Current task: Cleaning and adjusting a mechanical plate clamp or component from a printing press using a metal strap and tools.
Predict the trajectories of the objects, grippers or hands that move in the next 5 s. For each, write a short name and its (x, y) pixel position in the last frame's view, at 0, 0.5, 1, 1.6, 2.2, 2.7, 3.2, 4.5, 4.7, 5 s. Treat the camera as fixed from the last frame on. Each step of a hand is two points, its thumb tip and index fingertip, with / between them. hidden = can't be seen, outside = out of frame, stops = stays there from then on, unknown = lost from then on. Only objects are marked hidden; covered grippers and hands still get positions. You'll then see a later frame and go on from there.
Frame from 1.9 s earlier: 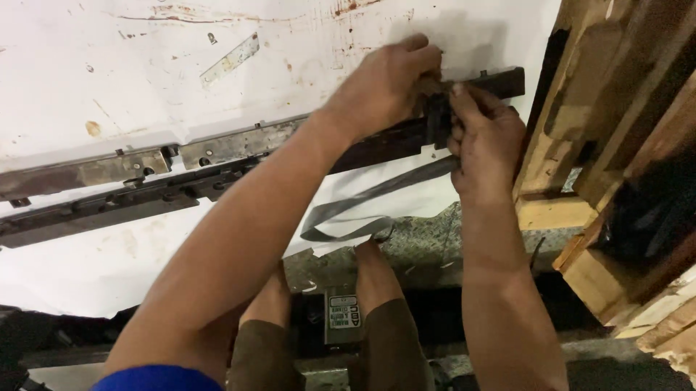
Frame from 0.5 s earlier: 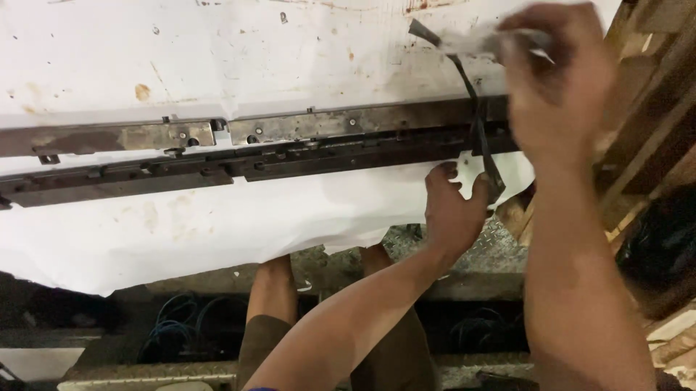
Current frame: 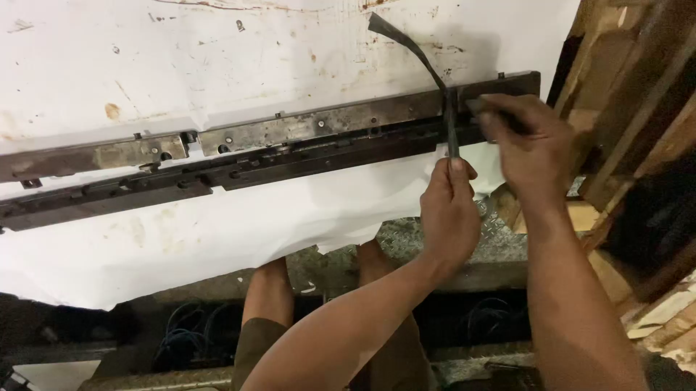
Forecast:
long grey rubber strap: (454, 157) (513, 187) (346, 213) (354, 206) (368, 206) (335, 213) (309, 212) (286, 214) (280, 213) (267, 223)
small flat metal blade: (484, 109) (470, 111) (357, 15) stops
long black clamp bar: (223, 177) (223, 177) (223, 177) (223, 177) (217, 179) (220, 180) (237, 176) (250, 166) (242, 165) (238, 166)
worn steel clamp bar: (375, 113) (375, 113) (375, 113) (379, 117) (378, 112) (378, 112) (391, 104) (400, 97) (392, 92) (383, 96)
left hand: (454, 163)/(473, 179) (497, 219)/(506, 225) (256, 159)/(259, 155) (332, 123)/(317, 112) (335, 157)/(319, 101) (303, 163)/(266, 113) (302, 169)/(262, 109) (309, 166)/(267, 106) (306, 167)/(265, 106) (301, 174)/(266, 119)
right hand: (486, 119)/(491, 102) (468, 111)/(470, 94) (532, 11)/(530, 19) (526, 37)/(514, 86) (519, 25)/(516, 68) (523, 18)/(518, 72) (325, 160)/(313, 92) (323, 156)/(327, 92) (317, 157)/(323, 89) (319, 162)/(317, 92)

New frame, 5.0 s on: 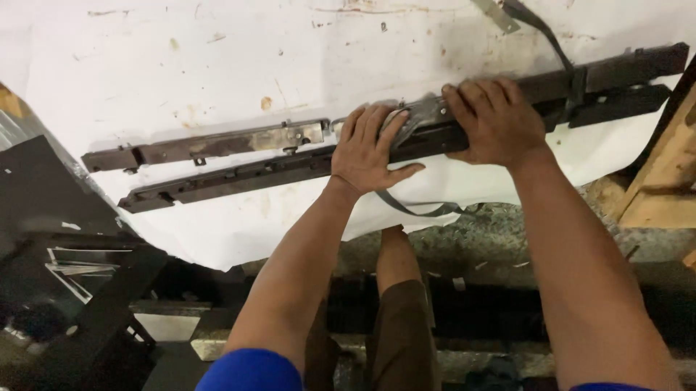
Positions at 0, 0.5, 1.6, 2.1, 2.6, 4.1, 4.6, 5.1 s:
long grey rubber strap: (394, 204) (355, 221) (394, 181) (399, 184) (405, 186) (414, 185) (376, 204) (385, 200)
long black clamp bar: (364, 155) (344, 166) (369, 165) (355, 169) (347, 163) stops
worn steel clamp bar: (517, 92) (494, 108) (521, 106) (512, 103) (510, 100) (510, 100) (520, 97) (520, 96)
left hand: (423, 163)/(402, 114) (360, 215)/(356, 217) (389, 148)/(376, 125) (372, 200)/(374, 116) (357, 177)/(371, 117) (375, 173)/(378, 107) (359, 168)/(375, 111) (357, 165)/(376, 108)
right hand: (437, 152)/(446, 89) (383, 235)/(377, 223) (385, 189)/(379, 169) (392, 190)/(377, 175) (398, 193)/(383, 176) (396, 192)/(388, 191) (381, 211)/(378, 210) (391, 211)/(390, 215)

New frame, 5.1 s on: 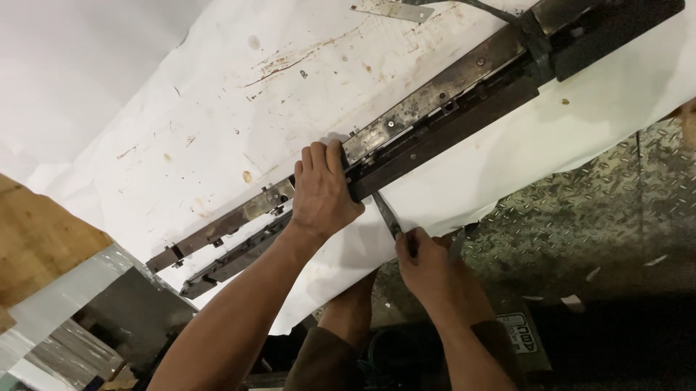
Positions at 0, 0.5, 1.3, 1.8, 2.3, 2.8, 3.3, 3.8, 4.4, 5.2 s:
long grey rubber strap: (393, 226) (392, 216) (392, 207) (394, 196) (396, 198) (399, 203) (400, 197) (399, 212) stops
long black clamp bar: (332, 203) (324, 208) (317, 209) (323, 201) (323, 199) (323, 200) (311, 204) (275, 205) (289, 207) (309, 209)
worn steel clamp bar: (478, 65) (478, 65) (476, 64) (481, 63) (483, 61) (485, 60) (468, 68) (430, 71) (434, 80) (472, 88)
left hand: (346, 199)/(337, 140) (357, 207)/(320, 141) (343, 203)/(334, 143) (343, 204)/(334, 142) (346, 197)/(334, 142) (346, 194)/(334, 141) (346, 189)/(330, 146) (333, 180)/(320, 145) (334, 179)/(321, 143) (354, 146)/(369, 133)
right hand: (399, 236)/(407, 239) (401, 227)/(400, 244) (395, 214)/(401, 223) (381, 192)/(387, 194) (383, 190)/(392, 185) (386, 195)/(392, 189) (389, 192)/(403, 183) (354, 143)/(359, 120) (354, 106)/(384, 139) (369, 132)/(439, 150)

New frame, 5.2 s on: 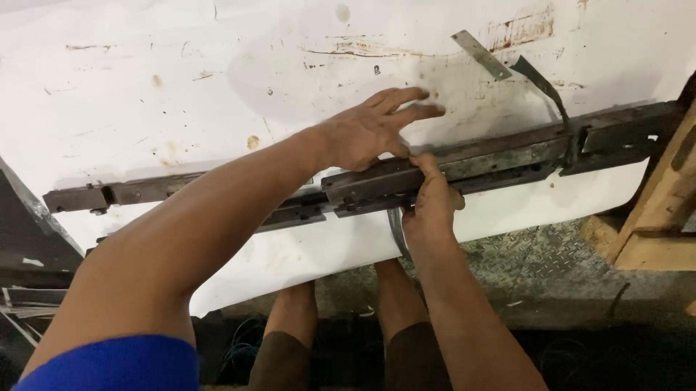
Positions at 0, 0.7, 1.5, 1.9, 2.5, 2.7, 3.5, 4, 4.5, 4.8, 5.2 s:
long grey rubber strap: (398, 234) (379, 146) (384, 220) (386, 215) (387, 211) (392, 211) (372, 205) (360, 206) (359, 209) (367, 204) (363, 203)
long black clamp bar: (335, 206) (332, 202) (333, 213) (333, 213) (333, 213) (333, 213) (320, 212) (321, 207) (336, 207) (336, 207) (327, 207)
left hand: (381, 156)/(407, 152) (373, 118)/(367, 119) (325, 144)/(307, 134) (375, 202)/(372, 200) (399, 289)/(403, 283) (382, 289)/(392, 277) (341, 199)/(352, 149) (341, 212)/(352, 148) (339, 226)/(342, 162) (314, 231)/(309, 196) (299, 211)/(301, 193)
right hand: (408, 150)/(445, 185) (419, 144)/(433, 167) (398, 264)/(388, 266) (415, 274)/(404, 271) (388, 245)/(394, 235) (408, 246)/(401, 247) (371, 269)/(385, 258) (366, 264)/(376, 262) (365, 252)/(374, 252) stops

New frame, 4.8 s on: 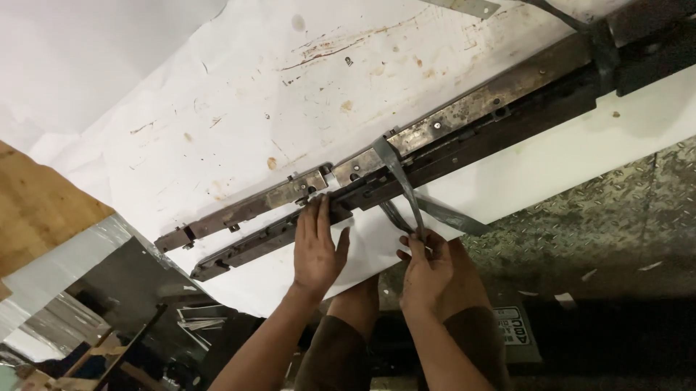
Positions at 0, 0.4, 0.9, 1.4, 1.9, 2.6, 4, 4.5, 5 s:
long grey rubber strap: (405, 187) (401, 187) (395, 193) (382, 196) (400, 192) (425, 191) (422, 191) (412, 191) (406, 183)
long black clamp bar: (353, 201) (354, 201) (357, 200) (357, 200) (350, 203) (363, 198) (359, 202) (372, 200) (378, 204)
left hand: (346, 226)/(327, 195) (331, 211)/(328, 193) (363, 235)/(361, 210) (384, 228)/(396, 228) (403, 248)/(413, 240) (410, 230)/(423, 216) (296, 238)/(281, 215) (297, 248)/(289, 218) (297, 252)/(291, 221)
right hand: (411, 233)/(419, 232) (411, 236)/(419, 233) (403, 238)/(413, 234) (449, 239)/(448, 212) (434, 157)/(392, 119) (454, 170)/(406, 120) (410, 246)/(415, 251) (401, 229)/(405, 239) (398, 207)/(400, 214)

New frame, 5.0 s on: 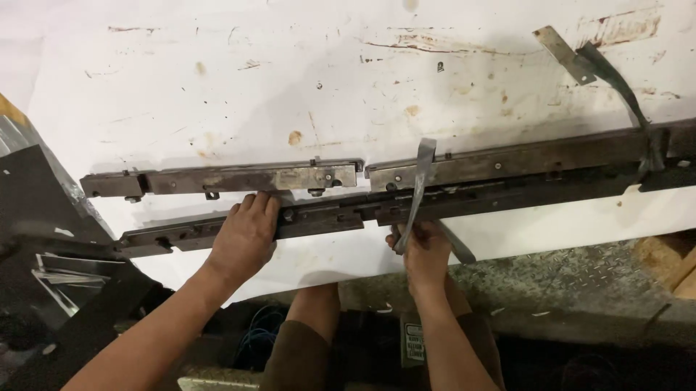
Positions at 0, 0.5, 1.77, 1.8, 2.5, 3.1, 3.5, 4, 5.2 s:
long grey rubber strap: (416, 201) (412, 203) (388, 201) (387, 202) (407, 206) (389, 204) (409, 201) (413, 202) (428, 187)
worn steel clamp bar: (571, 153) (571, 153) (571, 153) (574, 153) (591, 148) stops
left hand: (269, 239)/(273, 203) (273, 231)/(274, 201) (374, 191)/(388, 165) (373, 191)/(387, 165) (396, 161)/(410, 164) (409, 159)/(403, 158) (399, 167)/(401, 176) (409, 167)/(415, 161) (399, 108)/(407, 100)
right hand: (402, 223)/(400, 231) (406, 230)/(410, 227) (404, 229)/(405, 227) (406, 227)/(409, 226) (478, 205)/(489, 167) (473, 158)/(476, 150) (490, 177)/(481, 155) (490, 175)/(482, 157) (485, 169)/(474, 149)

